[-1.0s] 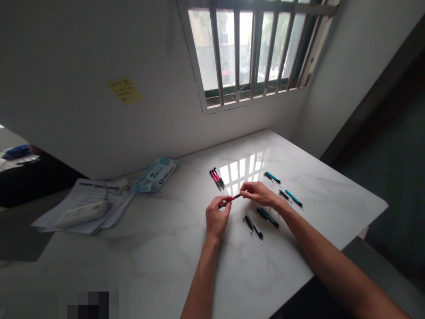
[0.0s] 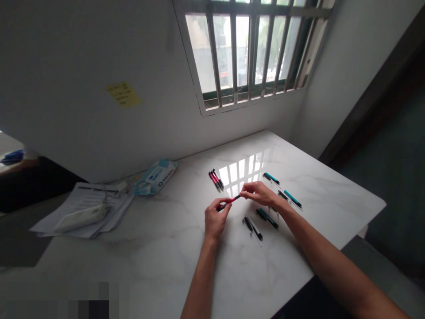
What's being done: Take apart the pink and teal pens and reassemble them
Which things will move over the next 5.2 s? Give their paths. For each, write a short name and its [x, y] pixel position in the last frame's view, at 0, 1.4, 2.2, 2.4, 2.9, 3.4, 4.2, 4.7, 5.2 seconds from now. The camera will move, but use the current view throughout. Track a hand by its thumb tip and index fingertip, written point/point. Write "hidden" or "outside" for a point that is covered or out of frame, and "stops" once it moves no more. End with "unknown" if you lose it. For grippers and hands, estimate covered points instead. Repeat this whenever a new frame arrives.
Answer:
pink pen: [230, 201] [219, 178] stops
black pen grip: [266, 176] [266, 176] [266, 176] [266, 176] [266, 176] [266, 177] [237, 200] [229, 201] [228, 202]
left hand: [230, 202]/[232, 201] [219, 203]/[219, 195] [224, 203]/[226, 196] [224, 203]/[226, 196] [224, 203]/[226, 197] [224, 204]/[226, 197] [233, 201]/[230, 195] [233, 204]/[229, 199] [231, 204]/[229, 202]
right hand: [240, 195]/[243, 198] [225, 182]/[223, 178] [278, 179]/[265, 169] [276, 181]/[265, 171] [271, 181]/[261, 172] [272, 181]/[259, 171] [242, 205]/[227, 192] [240, 206]/[229, 190] [264, 173]/[259, 172]

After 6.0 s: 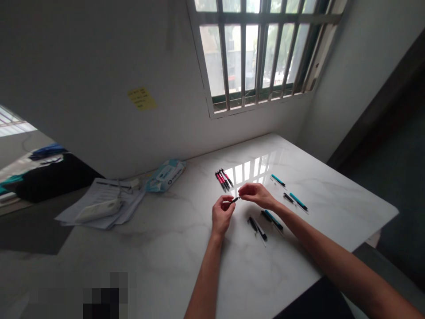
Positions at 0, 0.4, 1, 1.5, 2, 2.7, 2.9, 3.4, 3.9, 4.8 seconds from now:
teal pen barrel: [278, 180] [278, 180] [278, 180] [278, 180] [278, 180] [278, 180] [278, 180] [276, 177] [241, 198] [236, 204]
right hand: [241, 198]/[239, 193] [241, 198]/[239, 193] [240, 197]/[239, 195] [241, 197]/[241, 198] [241, 199]/[242, 201] [237, 200]/[238, 205] [252, 185]/[252, 187] [280, 180]/[278, 177] [243, 201]/[244, 200] [272, 180]/[272, 181]

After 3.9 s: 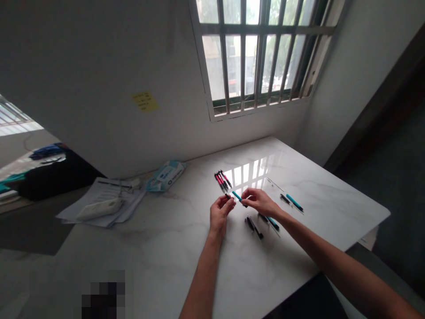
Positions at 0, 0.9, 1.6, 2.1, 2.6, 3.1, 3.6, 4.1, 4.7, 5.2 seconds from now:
teal pen barrel: [239, 198] [233, 205] [235, 201] [236, 201] [235, 201] [235, 204] [234, 203] [234, 203] [237, 200] [238, 200]
thin ink refill: [275, 184] [275, 184] [275, 184] [274, 182] [274, 180] [243, 186] [237, 190] [238, 191] [243, 190] [243, 190]
right hand: [241, 201]/[242, 201] [269, 182]/[269, 183] [242, 197]/[239, 197] [256, 185]/[254, 184] [275, 178]/[275, 180] [242, 185]/[242, 182] [252, 183]/[251, 181] [266, 179]/[264, 180] [248, 182]/[249, 178] [245, 187]/[244, 183]

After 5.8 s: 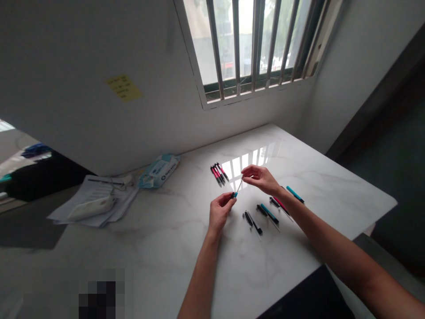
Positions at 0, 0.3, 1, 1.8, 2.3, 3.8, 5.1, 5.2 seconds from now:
teal pen barrel: [234, 197] [234, 196] [222, 197] [224, 198] [229, 199] [229, 200] [234, 175] [239, 171]
black pen grip: hidden hidden [252, 171] [246, 183] [240, 191] [238, 193] [246, 179] [250, 176]
left hand: [237, 198]/[235, 193] [237, 198]/[236, 193] [226, 197]/[228, 193] [228, 198]/[230, 195] [232, 199]/[235, 195] [231, 200]/[234, 196] [224, 195]/[222, 186] [222, 196]/[222, 188]
right hand: [243, 179]/[242, 175] [237, 189]/[236, 183] [249, 174]/[245, 171] [244, 186]/[239, 182] [237, 197]/[233, 193] [242, 193]/[242, 193] [245, 179]/[244, 179] [248, 174]/[247, 175]

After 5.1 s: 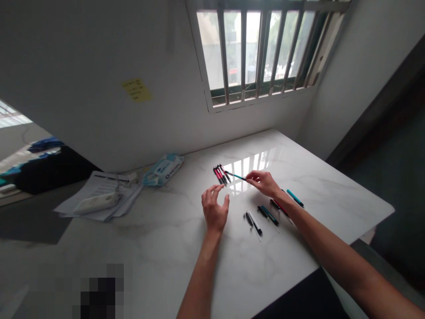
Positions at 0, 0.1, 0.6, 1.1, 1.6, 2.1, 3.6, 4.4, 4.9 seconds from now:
teal pen barrel: [236, 176] [242, 172] [227, 171] stops
black pen grip: [248, 181] [252, 178] [231, 177] stops
black pen grip: [249, 220] [249, 220] [249, 220] [249, 220] [250, 219] [246, 206] [237, 211] stops
left hand: [226, 195]/[226, 186] [224, 196]/[225, 188] [220, 198]/[221, 189] [221, 198]/[224, 190] [225, 198]/[228, 190] [240, 198]/[237, 193] [240, 213]/[240, 210] [240, 213]/[242, 212] [242, 213]/[243, 212]
right hand: [247, 180]/[246, 181] [250, 176]/[249, 177] [233, 176]/[232, 174] [239, 190]/[232, 183] [256, 228]/[238, 210] [249, 215]/[239, 199] [244, 210]/[243, 201] [246, 211]/[245, 212] [245, 214]/[249, 216]

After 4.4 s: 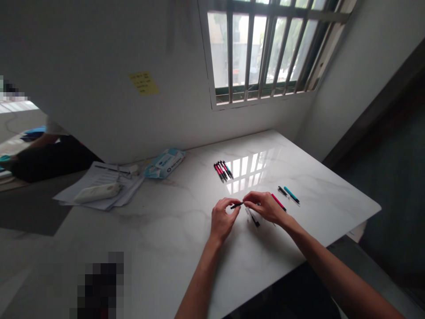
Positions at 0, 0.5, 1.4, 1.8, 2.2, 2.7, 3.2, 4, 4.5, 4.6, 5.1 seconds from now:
black pen grip: [236, 206] [237, 205] [236, 201] [229, 199] [234, 201] [229, 198] [228, 197] hidden hidden hidden hidden
gray pen barrel: [254, 219] [254, 219] [254, 219] [254, 219] [242, 209] [234, 205] stops
left hand: [239, 206]/[241, 205] [241, 206]/[242, 205] [238, 202]/[234, 196] [235, 200]/[230, 192] [241, 204]/[238, 198] [236, 201]/[233, 195] [234, 199]/[231, 195] [240, 204]/[240, 200] [243, 207]/[243, 201] [243, 206]/[243, 201] [241, 204]/[240, 199]
right hand: [245, 204]/[244, 205] [244, 206]/[247, 209] [244, 206]/[244, 212] [263, 229]/[243, 205] [248, 220]/[237, 195] [250, 220]/[249, 219] [243, 230]/[238, 227] [242, 201]/[238, 199] [243, 200]/[240, 199] [244, 199]/[242, 200] [249, 205]/[247, 201]

